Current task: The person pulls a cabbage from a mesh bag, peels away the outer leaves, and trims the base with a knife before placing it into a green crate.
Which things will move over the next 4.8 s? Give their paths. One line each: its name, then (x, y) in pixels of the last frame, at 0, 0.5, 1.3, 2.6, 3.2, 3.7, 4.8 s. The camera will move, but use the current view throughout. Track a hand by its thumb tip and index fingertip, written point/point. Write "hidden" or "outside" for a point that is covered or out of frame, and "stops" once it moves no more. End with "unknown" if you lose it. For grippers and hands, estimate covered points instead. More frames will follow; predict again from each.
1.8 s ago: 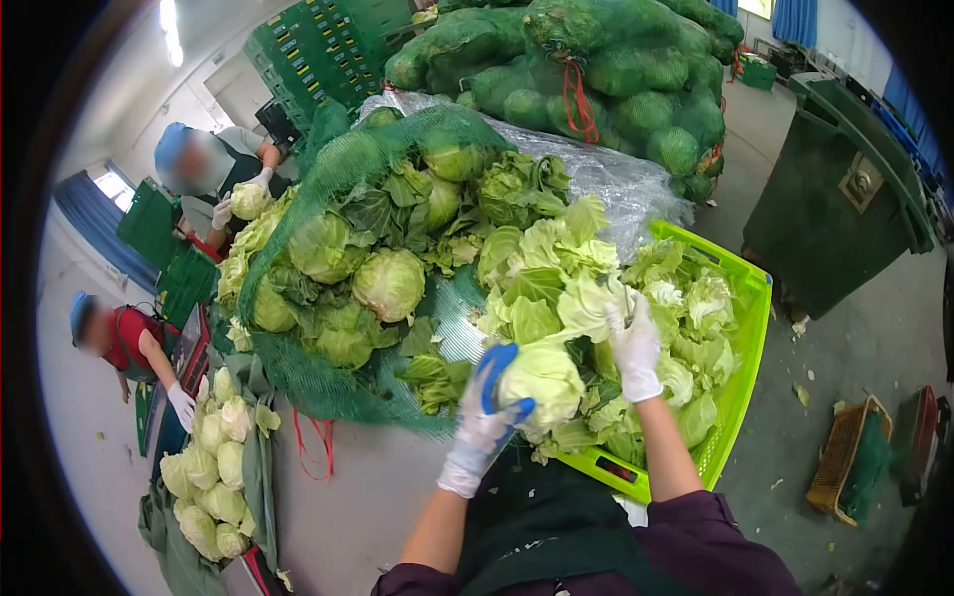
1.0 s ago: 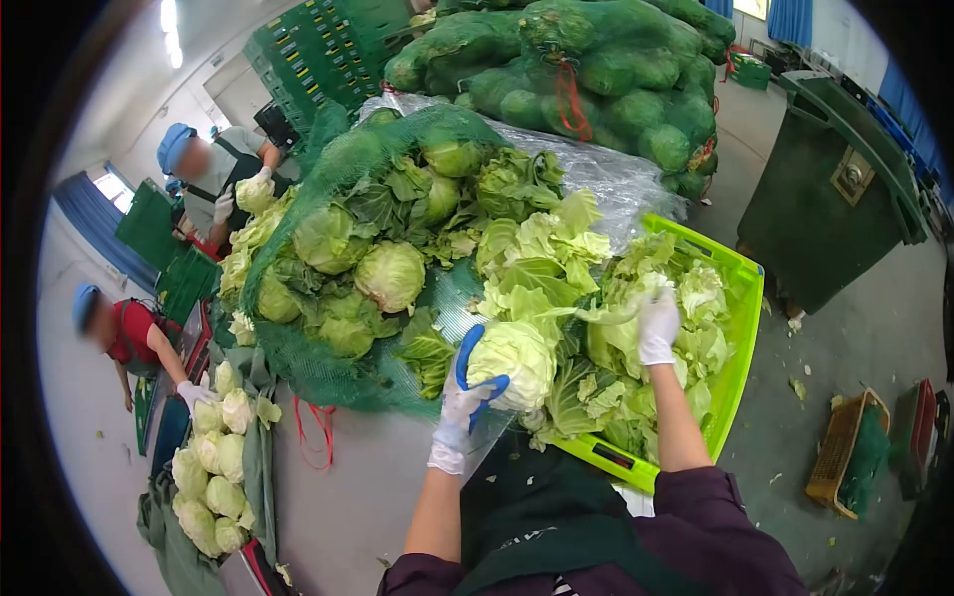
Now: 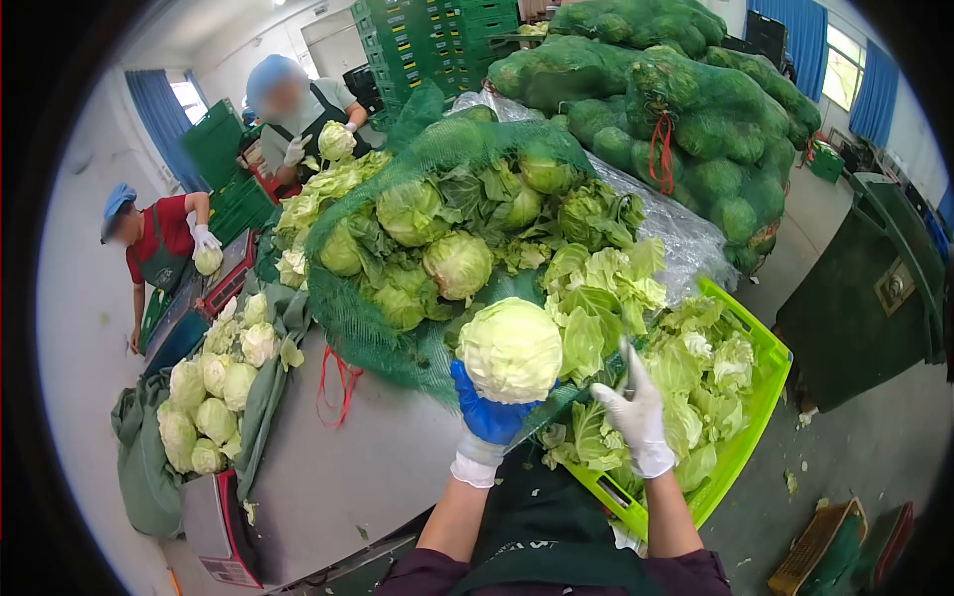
pale cabbage head: (510, 350) (487, 357) (542, 373) (546, 372) (515, 374) (517, 374) (437, 368)
curved knife: (628, 367) (589, 364) (594, 381) (574, 364) (552, 359) hidden (593, 328)
left hand: (451, 364)/(501, 332) (434, 378)/(483, 344) (539, 360)/(524, 324) (543, 348)/(532, 333) (510, 396)/(483, 354) (522, 413)/(505, 364) (446, 397)/(456, 363)
right hand: (594, 391)/(628, 339) (544, 417)/(568, 368) (584, 400)/(598, 364) (598, 382)/(615, 357) (550, 378)/(563, 355) (547, 352)/(559, 348) (574, 350)/(602, 313)

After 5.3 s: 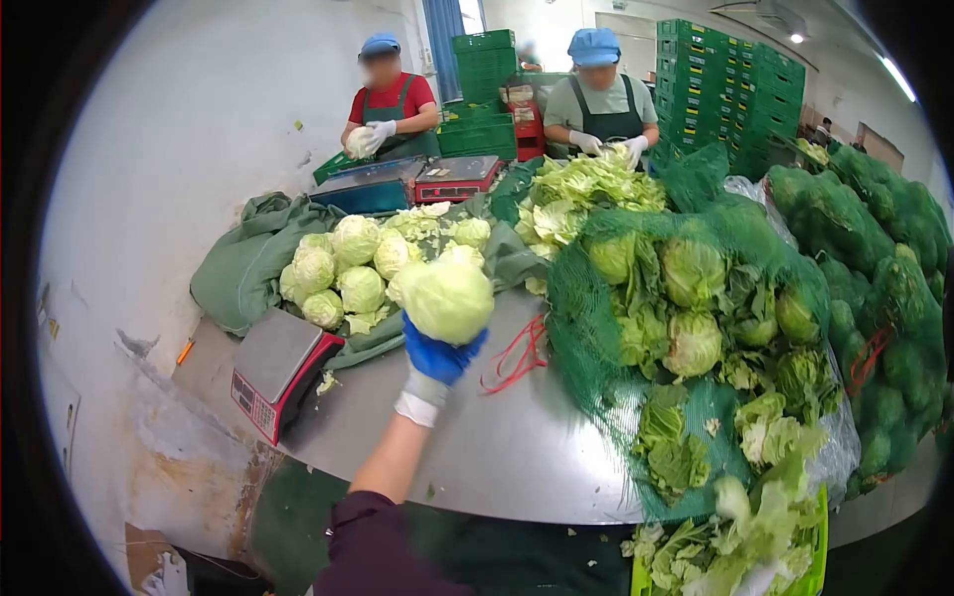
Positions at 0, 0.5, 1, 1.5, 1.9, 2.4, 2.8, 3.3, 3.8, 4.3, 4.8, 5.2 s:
pale cabbage head: (447, 299) (435, 256) (427, 228) stops
pale cabbage head: (692, 343) (692, 343) (692, 343) (692, 343) (692, 343) (697, 332) (692, 365) (697, 387) (713, 443) (703, 472) (740, 502) (734, 490)
curved knife: (765, 506) (773, 533) (779, 557) (780, 571) (780, 581) (782, 575) (784, 561) (773, 524) (762, 447) (737, 487) (743, 517) (720, 525)
pile of pale cabbage leaves: (753, 521) (758, 524) (763, 526) (783, 492) (777, 550) hidden hidden hidden hidden hidden hidden hidden
dark green cabbage leaves: (669, 444) (669, 444) (669, 444) (673, 463) (715, 552) (703, 538) hidden hidden hidden hidden hidden hidden

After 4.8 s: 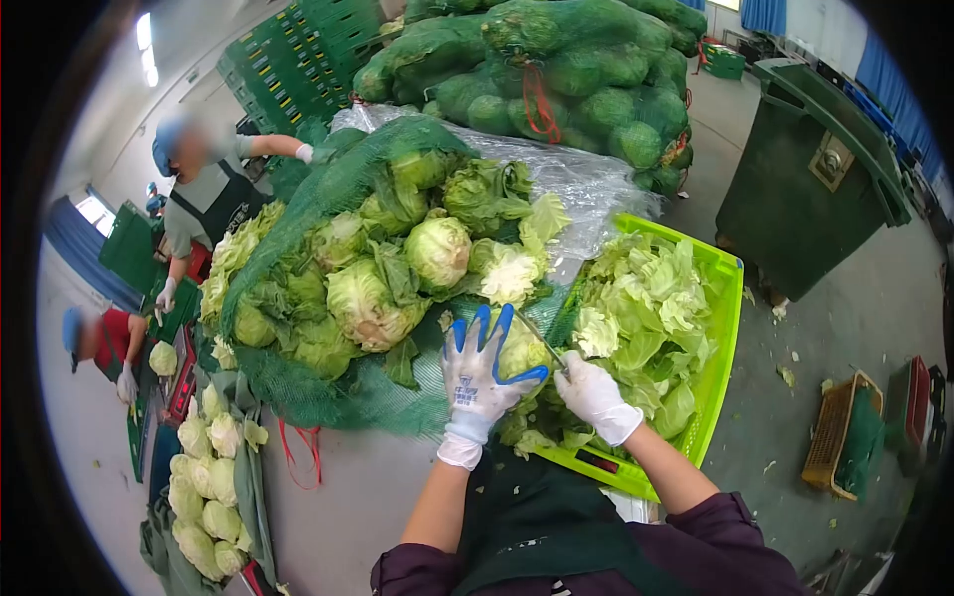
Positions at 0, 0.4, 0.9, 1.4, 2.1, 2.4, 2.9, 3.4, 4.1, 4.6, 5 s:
pale cabbage head: (510, 353) (498, 347) (493, 339) (479, 361) (500, 343) (499, 343) (507, 345) (493, 369) (482, 359) (472, 355) (473, 356)
curved knife: (546, 346) (545, 365) (542, 340) (519, 330) (534, 321) (571, 311) (546, 298) (571, 260) (519, 316) (539, 348) (537, 294)
left hand: (544, 374)/(508, 311) (513, 345)/(485, 299) (506, 324)/(474, 289) (440, 361)/(434, 332) (490, 336)/(464, 304) (487, 331)/(464, 300) (503, 341)/(471, 311) (472, 384)/(449, 348) (477, 349)/(460, 314) (444, 351)/(428, 322) (458, 353)/(432, 320)
right hand: (557, 373)/(567, 365) (552, 378)/(554, 374) (550, 352)/(553, 350) (529, 370)/(524, 353) (517, 359)/(553, 329) (559, 333)/(578, 312) (538, 304)/(549, 301) (559, 289)/(571, 288) (511, 353)/(515, 347) (518, 359)/(544, 321) (540, 311)/(543, 319)

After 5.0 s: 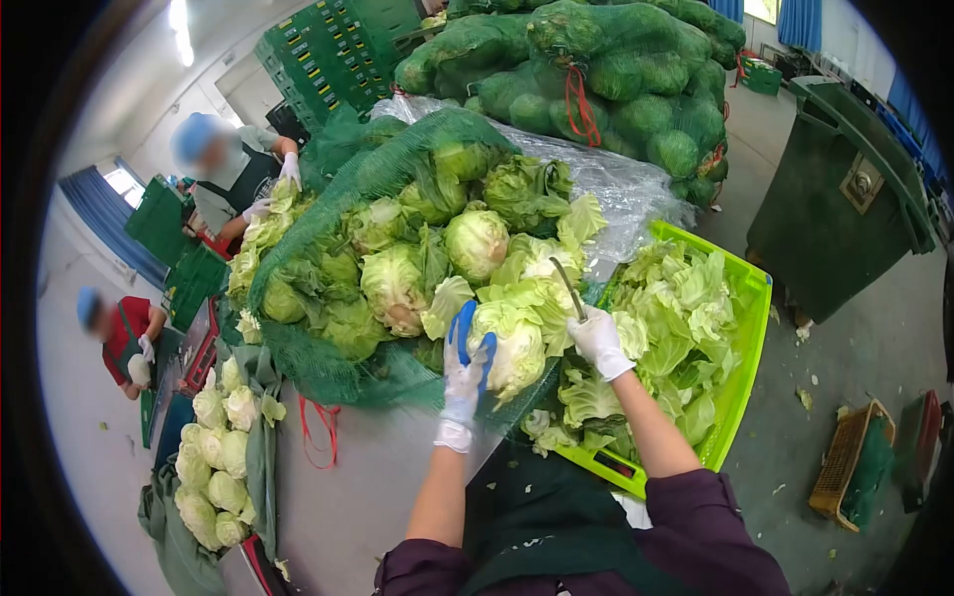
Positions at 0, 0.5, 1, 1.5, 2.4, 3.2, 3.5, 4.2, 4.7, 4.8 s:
curved knife: (571, 292) (542, 316) (550, 293) (563, 296) (658, 302) (651, 311) (540, 292) (566, 319) (658, 293) (632, 300)
left hand: (490, 342)/(466, 308) (514, 340)/(502, 303) (505, 364)/(488, 316) (483, 366)/(460, 341) (489, 349)/(477, 320) (504, 338)/(470, 302) (542, 388)/(514, 328) (528, 374)/(490, 322) (466, 350)/(467, 317) (463, 347)/(477, 319)
right hand: (572, 309)/(575, 317) (527, 343)/(543, 311) (547, 323)/(564, 305) (536, 344)/(546, 331) (627, 328)/(650, 328) (621, 336)/(646, 312) (529, 315)/(546, 303) (556, 348)/(578, 332) (628, 320)/(644, 311) (602, 315)/(628, 289)

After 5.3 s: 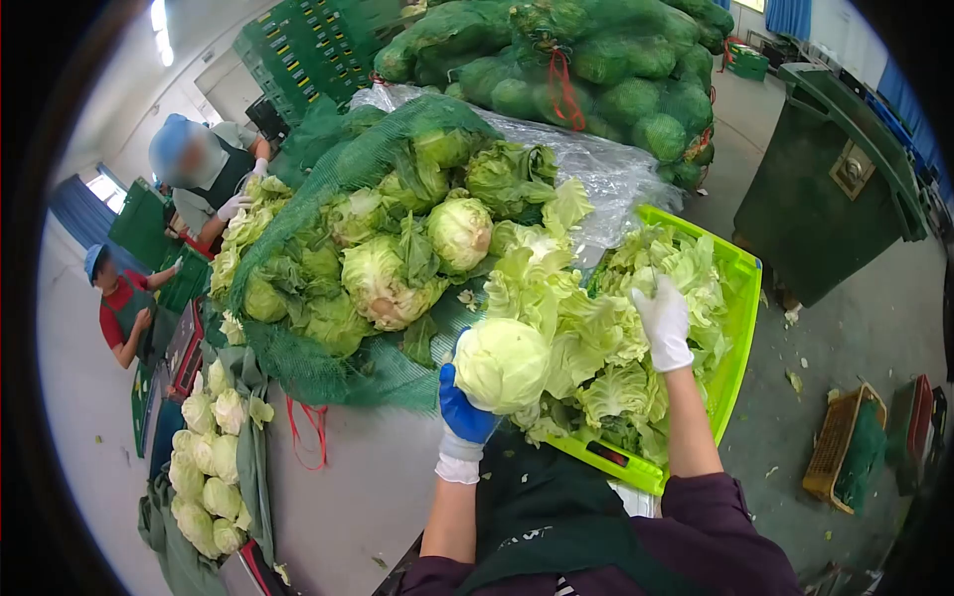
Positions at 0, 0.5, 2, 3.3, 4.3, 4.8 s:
pale cabbage head: (501, 365) (506, 363) (467, 374) (501, 352) (475, 341) (480, 333)
curved knife: (653, 276) (529, 319) (520, 369) (575, 283) (557, 307) (667, 282)
left hand: (449, 366)/(478, 336) (512, 380)/(478, 321) (411, 385)/(430, 347) (458, 343)/(447, 303) (468, 336)/(455, 298) (499, 352)/(453, 293)
right hand: (619, 291)/(642, 282) (528, 354)/(536, 341) (530, 370)/(535, 349) (538, 301)/(542, 309) (534, 335)/(555, 308) (626, 308)/(660, 269)

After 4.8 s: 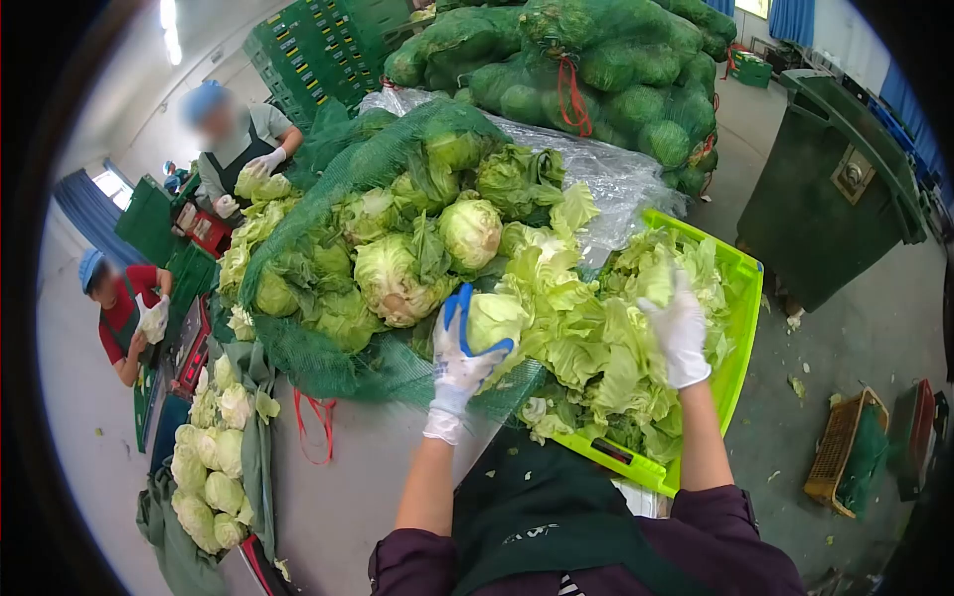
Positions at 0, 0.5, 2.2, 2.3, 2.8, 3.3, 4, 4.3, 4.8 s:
pale cabbage head: (490, 328) (503, 337) (204, 429) (198, 418) hidden hidden hidden hidden hidden
leafy green cabbage: (401, 277) (401, 277) (401, 277) (401, 277) (401, 277) (417, 282) (467, 361) (437, 375) (486, 340)
curved knife: (671, 280) (546, 297) (651, 264) (649, 265) (671, 284) (628, 356) (508, 326) (488, 293) (489, 248)
left hand: (509, 347)/(466, 289) (521, 373)/(486, 314) (195, 450)/(200, 434) (195, 444)/(200, 432) (323, 303)/(321, 278) (388, 262)/(382, 246) (451, 382)/(425, 338) (397, 408)/(386, 379) (469, 343)/(454, 305)
right hand: (631, 305)/(664, 268) (564, 310)/(563, 302) (667, 285)/(658, 269) (660, 286)/(666, 279) (671, 294)/(676, 315) (637, 361)/(645, 363) (497, 359)/(510, 321) (481, 338)/(477, 332) (487, 302)/(483, 285)

